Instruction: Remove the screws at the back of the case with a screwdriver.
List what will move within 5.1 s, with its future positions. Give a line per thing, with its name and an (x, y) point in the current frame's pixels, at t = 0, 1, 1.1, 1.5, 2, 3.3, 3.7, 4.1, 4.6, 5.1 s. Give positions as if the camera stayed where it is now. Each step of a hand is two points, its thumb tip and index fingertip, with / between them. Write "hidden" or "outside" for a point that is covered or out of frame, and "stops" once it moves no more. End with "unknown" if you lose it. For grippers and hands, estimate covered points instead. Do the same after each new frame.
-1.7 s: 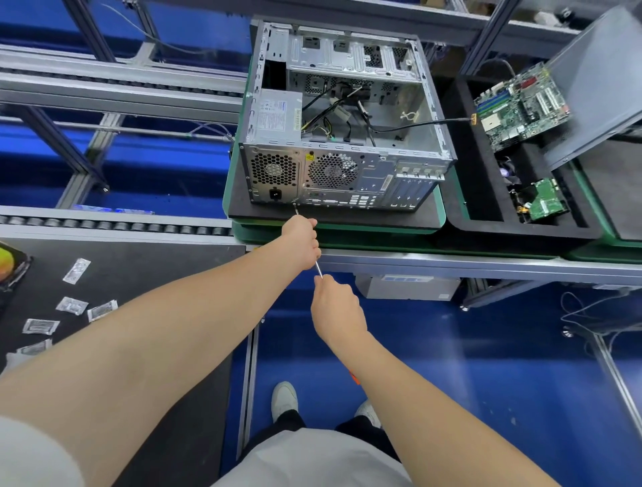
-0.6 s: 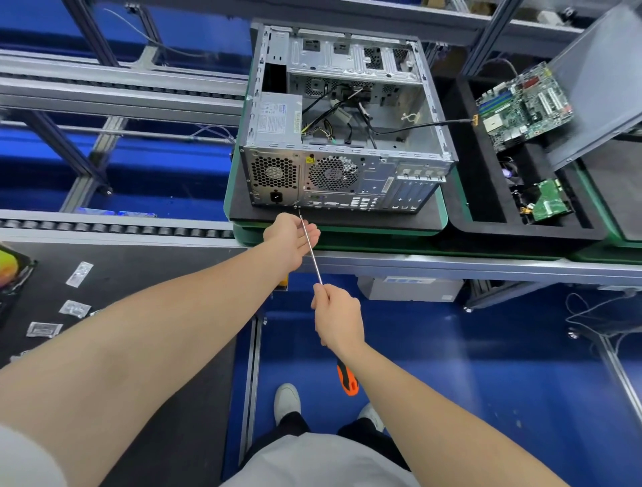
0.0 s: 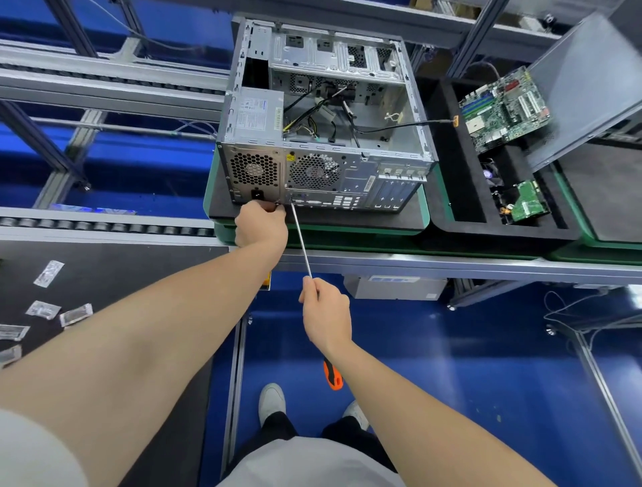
long screwdriver with orange and black handle: (314, 297) (301, 300) (299, 300) (296, 308) (301, 317) (298, 316) (295, 316) (290, 317) (288, 319) (297, 316)
left hand: (278, 204)/(273, 208) (274, 176)/(263, 148) (297, 163)/(290, 129) (317, 157)/(297, 142) (281, 168)/(275, 144) (274, 226)/(282, 223) (275, 226)/(280, 223) (277, 226)/(280, 224) (276, 228)/(285, 223) (276, 227)/(288, 222)
right hand: (312, 277)/(304, 302) (299, 282)/(288, 306) (298, 281)/(287, 306) (297, 288)/(288, 316) (299, 299)/(298, 327) (296, 300)/(290, 323) (293, 296)/(285, 324) (288, 296)/(275, 323) (283, 294)/(269, 318) (292, 290)/(282, 312)

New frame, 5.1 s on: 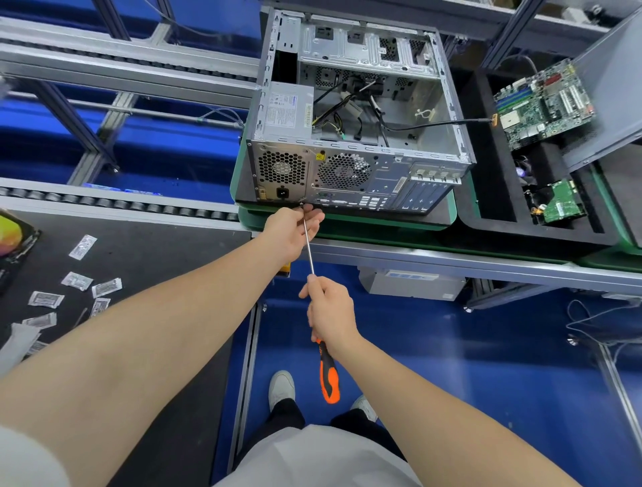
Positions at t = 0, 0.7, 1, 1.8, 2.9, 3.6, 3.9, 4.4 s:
long screwdriver with orange and black handle: (318, 304) (320, 301) (321, 303) (438, 261) (526, 212) (501, 145) (493, 149) (490, 151)
left hand: (301, 215)/(313, 210) (300, 204)/(312, 211) (308, 209)/(319, 216) (444, 217)/(447, 230) (514, 178)/(503, 199) (496, 128)/(501, 117) (469, 159)/(463, 149) (457, 135)/(444, 138)
right hand: (314, 278)/(303, 299) (317, 279)/(308, 293) (319, 289)/(311, 303) (436, 254)/(425, 270) (527, 198)/(514, 209) (500, 123)/(492, 123) (499, 131)/(488, 126) (494, 135)/(484, 133)

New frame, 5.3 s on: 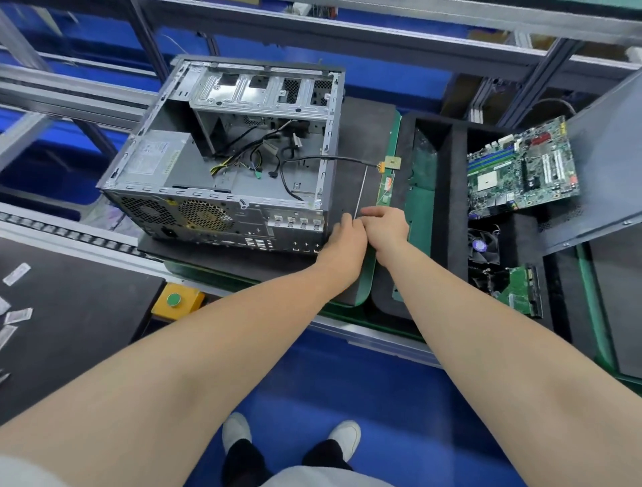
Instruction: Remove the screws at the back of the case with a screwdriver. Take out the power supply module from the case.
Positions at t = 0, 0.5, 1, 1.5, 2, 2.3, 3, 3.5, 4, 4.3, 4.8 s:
grey metal power supply unit: (160, 179) (160, 179) (160, 179) (157, 175) (166, 173) (169, 172) (170, 167) (171, 159) (173, 150) (175, 149) (184, 148)
left hand: (351, 247)/(351, 227) (369, 226)/(376, 200) (224, 134)/(240, 131) (149, 136)/(139, 133) (156, 135)/(144, 123) (160, 134)/(146, 128) (155, 129)/(147, 128) (161, 118)/(147, 126) (155, 125)/(143, 125) (162, 115)/(146, 127) (161, 115)/(141, 129)
right hand: (361, 222)/(361, 211) (386, 194)/(379, 193) (244, 117)/(243, 121) (168, 151)/(171, 163) (171, 134)/(172, 159) (176, 126)/(205, 142) (160, 123)/(205, 149) (181, 117)/(201, 134) (203, 110)/(204, 125) (179, 117)/(208, 139) (203, 119)/(215, 131)

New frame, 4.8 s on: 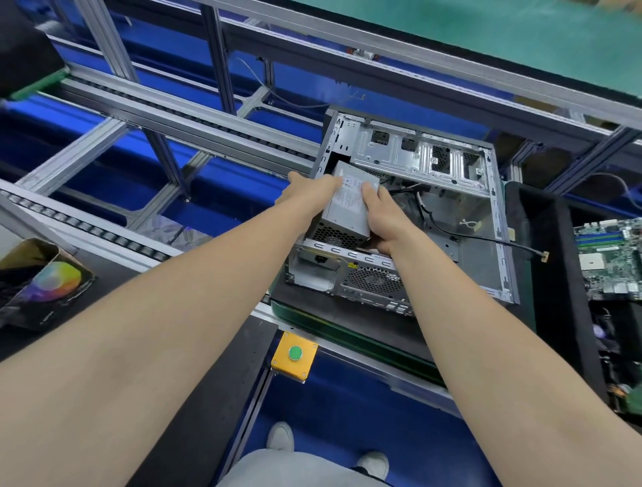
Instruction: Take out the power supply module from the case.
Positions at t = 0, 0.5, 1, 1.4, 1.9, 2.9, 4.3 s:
grey metal power supply unit: (345, 208) (356, 212) (355, 210) (394, 192) (459, 210) (448, 233) (435, 241)
left hand: (338, 177)/(296, 181) (355, 193)/(296, 178) (341, 183)/(310, 161) (349, 160)/(341, 162) (384, 199)/(396, 205) (369, 211)/(383, 215) (395, 183)/(385, 203)
right hand: (367, 182)/(363, 190) (384, 188)/(386, 195) (335, 190)/(382, 191) (390, 177)/(413, 158) (463, 202)/(479, 141) (452, 249)/(424, 185) (434, 272)/(417, 193)

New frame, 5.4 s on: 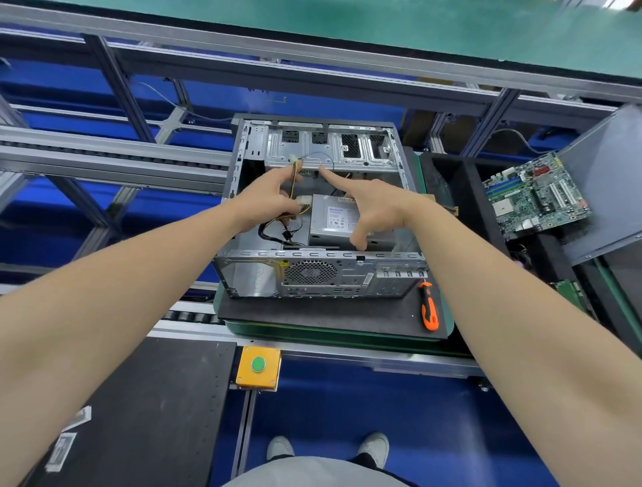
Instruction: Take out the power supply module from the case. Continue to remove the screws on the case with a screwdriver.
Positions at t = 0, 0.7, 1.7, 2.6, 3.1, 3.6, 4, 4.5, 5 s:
grey metal power supply unit: (346, 222) (364, 203) (541, 166) (485, 209) (469, 217) (463, 222) (465, 222) (472, 215) (472, 215)
black cable with orange connector: (434, 202) (434, 202) (434, 202) (434, 202) (434, 202) (434, 202) (434, 202) (421, 195) (363, 190)
left hand: (298, 209)/(303, 164) (351, 158)/(348, 130) (561, 133)/(580, 100) (487, 170)/(502, 156) (471, 183)/(483, 173) (459, 185)/(471, 179) (449, 169)/(465, 172) (395, 172)/(409, 172) (310, 174)/(332, 182)
right hand: (360, 245)/(323, 168) (380, 219)/(361, 149) (551, 171)/(595, 116) (488, 183)/(526, 163) (462, 195)/(498, 180) (455, 204)/(493, 190) (470, 188)/(485, 183) (409, 176)/(418, 182) (348, 183)/(355, 192)

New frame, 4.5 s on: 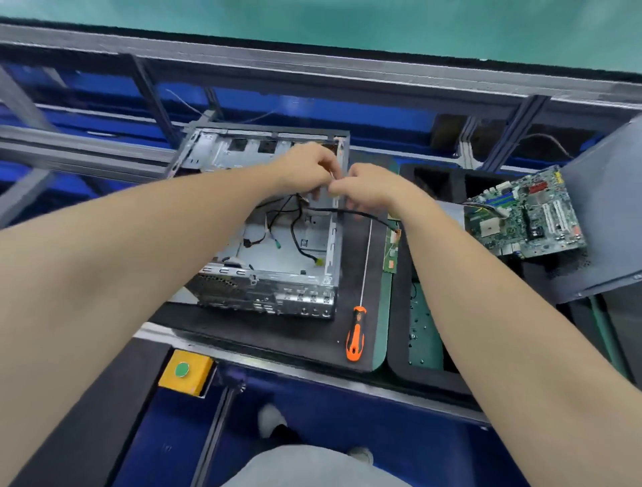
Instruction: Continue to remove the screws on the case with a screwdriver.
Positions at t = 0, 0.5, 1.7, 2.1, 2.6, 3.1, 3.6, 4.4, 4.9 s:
long screwdriver with orange and black handle: (362, 291) (362, 291) (362, 291) (362, 291) (362, 291) (367, 296) (402, 269) (249, 347) (224, 395)
black cable with orange connector: (351, 212) (283, 204) (238, 217) (238, 217) (238, 217) (238, 217) (238, 217) hidden hidden
left hand: (321, 186)/(335, 187) (232, 185)/(258, 194) (299, 206)/(311, 206) (371, 260)/(393, 251) (388, 293)/(360, 282) (381, 303)/(388, 315) (399, 269)/(398, 265) (220, 257)/(218, 213) (202, 272)/(220, 259)
right hand: (328, 192)/(345, 198) (261, 196)/(267, 207) (307, 218)/(300, 211) (386, 266)/(382, 257) (370, 306)/(367, 297) (365, 310)/(368, 316) (396, 291)/(393, 297) (215, 304)/(201, 320) (181, 368)/(174, 352)

